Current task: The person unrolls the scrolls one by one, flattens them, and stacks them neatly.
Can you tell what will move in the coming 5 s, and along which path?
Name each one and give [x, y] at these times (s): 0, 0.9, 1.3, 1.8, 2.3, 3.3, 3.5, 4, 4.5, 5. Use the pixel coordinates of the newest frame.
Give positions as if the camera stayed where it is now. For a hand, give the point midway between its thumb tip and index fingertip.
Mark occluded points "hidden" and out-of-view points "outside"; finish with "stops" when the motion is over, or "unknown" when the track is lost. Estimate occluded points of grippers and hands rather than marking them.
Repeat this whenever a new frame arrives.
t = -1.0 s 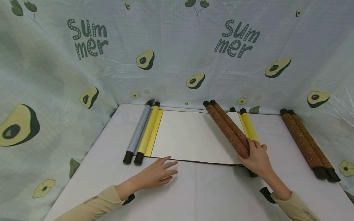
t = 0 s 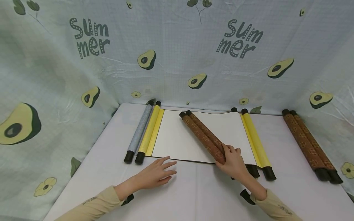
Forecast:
brown patterned scroll: [204, 137] [203, 142] [203, 143] [204, 144] [204, 144] [204, 144] [204, 144] [204, 144] [201, 144] [200, 145]
left hand: [171, 176] [172, 176] [175, 177] [185, 171] [191, 159] [181, 142] [183, 142] [186, 140] [183, 139] [182, 139]
right hand: [217, 152] [213, 162] [215, 161] [219, 152] [219, 144] [213, 132] [213, 132] [210, 136] [207, 139] [205, 141]

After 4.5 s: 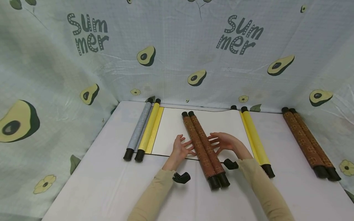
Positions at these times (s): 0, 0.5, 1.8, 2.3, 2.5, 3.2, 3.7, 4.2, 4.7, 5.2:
left hand: [182, 137] [181, 136] [189, 129] [190, 134] [191, 136] [191, 137] [191, 136] [187, 134] [189, 133] [191, 136]
right hand: [206, 136] [204, 138] [203, 133] [199, 136] [199, 138] [200, 139] [204, 137] [207, 137] [209, 135] [204, 139]

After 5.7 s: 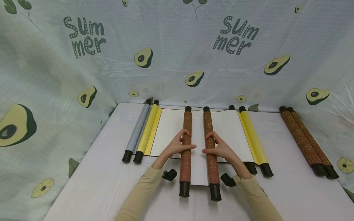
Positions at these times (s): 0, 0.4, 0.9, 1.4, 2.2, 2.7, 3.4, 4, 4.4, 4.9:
left hand: [190, 141] [187, 141] [186, 141] [186, 140] [186, 143] [183, 145] [181, 144] [182, 146] [179, 146] [178, 146]
right hand: [202, 145] [205, 143] [207, 146] [208, 146] [210, 146] [210, 148] [213, 147] [214, 148] [217, 148] [219, 149]

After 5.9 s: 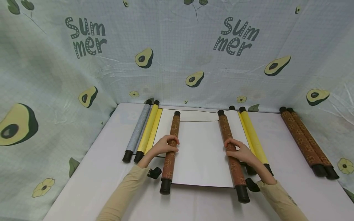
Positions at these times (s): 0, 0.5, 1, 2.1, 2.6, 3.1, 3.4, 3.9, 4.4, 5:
left hand: [176, 147] [176, 147] [175, 147] [172, 147] [171, 146] [169, 145] stops
right hand: [222, 150] [224, 150] [226, 151] [232, 148] [232, 150] [235, 149] [238, 149] [239, 151] stops

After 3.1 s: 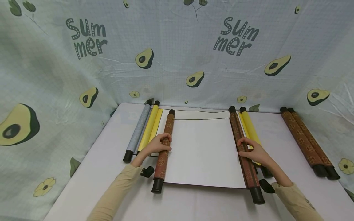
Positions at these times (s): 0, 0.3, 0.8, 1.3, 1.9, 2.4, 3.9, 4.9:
left hand: [169, 145] [169, 144] [168, 144] [167, 144] [166, 145] [164, 145] [160, 145] [154, 147]
right hand: [235, 149] [238, 149] [239, 150] [241, 150] [241, 152] [243, 152] [249, 152] [250, 156]

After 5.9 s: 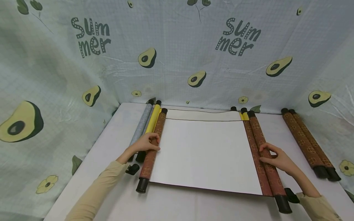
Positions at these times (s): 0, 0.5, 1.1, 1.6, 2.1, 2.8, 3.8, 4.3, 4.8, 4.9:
brown patterned scroll: [205, 150] [206, 149] [205, 148] [206, 147] [206, 148] [206, 148] [211, 148] [213, 145] [215, 138] [216, 137]
left hand: [158, 146] [157, 143] [156, 141] [154, 140] [153, 140] [150, 141] [150, 139] [151, 136] [155, 129] [157, 127]
right hand: [256, 155] [258, 155] [259, 153] [262, 153] [264, 153] [267, 154] [272, 154] [273, 154] [274, 146] [274, 144]

